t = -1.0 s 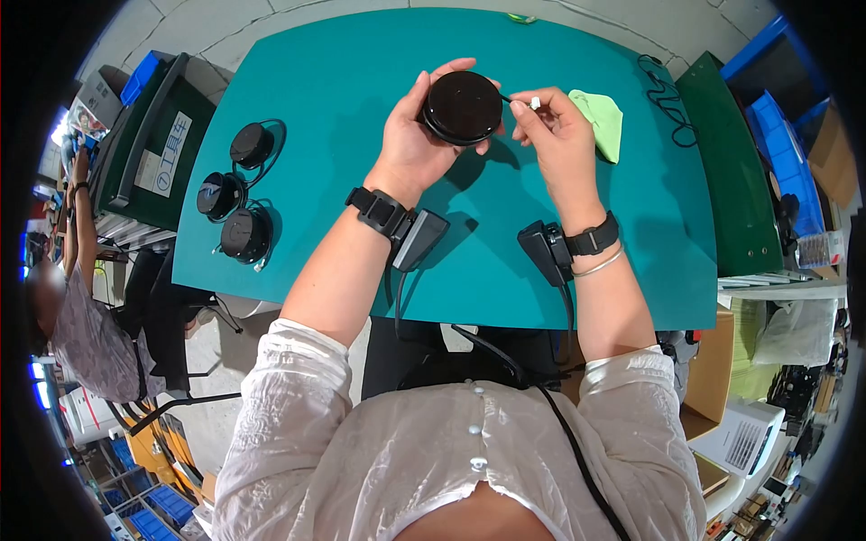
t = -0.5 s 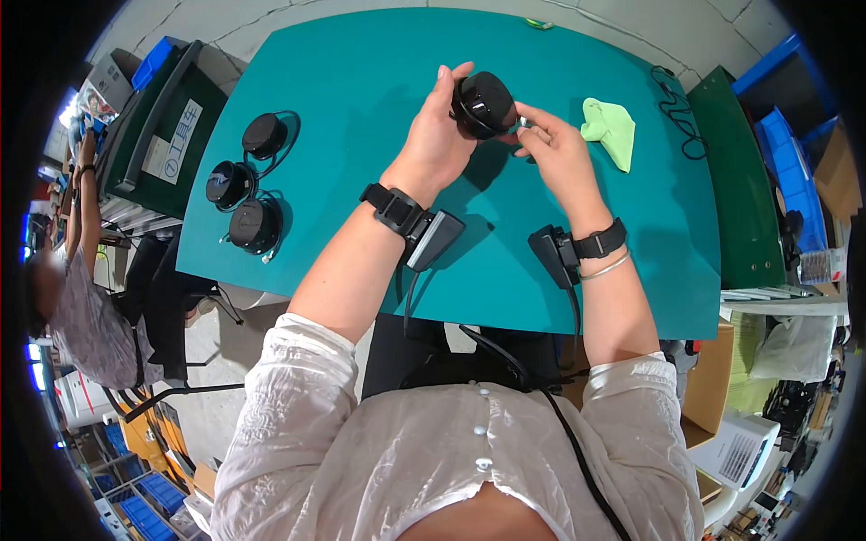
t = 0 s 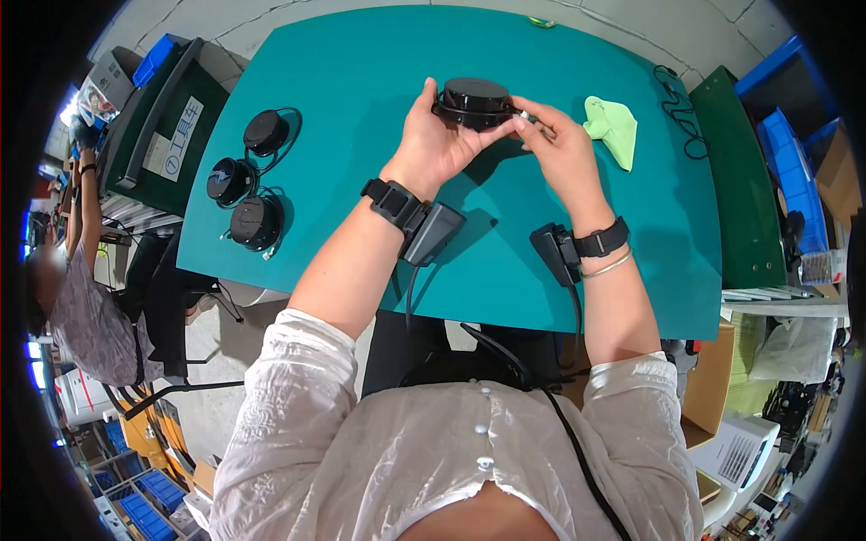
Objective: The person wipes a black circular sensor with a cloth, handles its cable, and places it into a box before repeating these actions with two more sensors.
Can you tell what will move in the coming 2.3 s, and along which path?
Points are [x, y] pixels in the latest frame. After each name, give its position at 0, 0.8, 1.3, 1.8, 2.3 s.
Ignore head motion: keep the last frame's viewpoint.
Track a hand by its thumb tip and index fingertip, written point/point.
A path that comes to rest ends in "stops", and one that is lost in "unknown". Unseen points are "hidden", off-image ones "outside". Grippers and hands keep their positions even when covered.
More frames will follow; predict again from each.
right hand: [516, 121]/[513, 101] [522, 129]/[522, 95] [519, 127]/[508, 107] [526, 123]/[518, 112] [540, 111]/[537, 100]

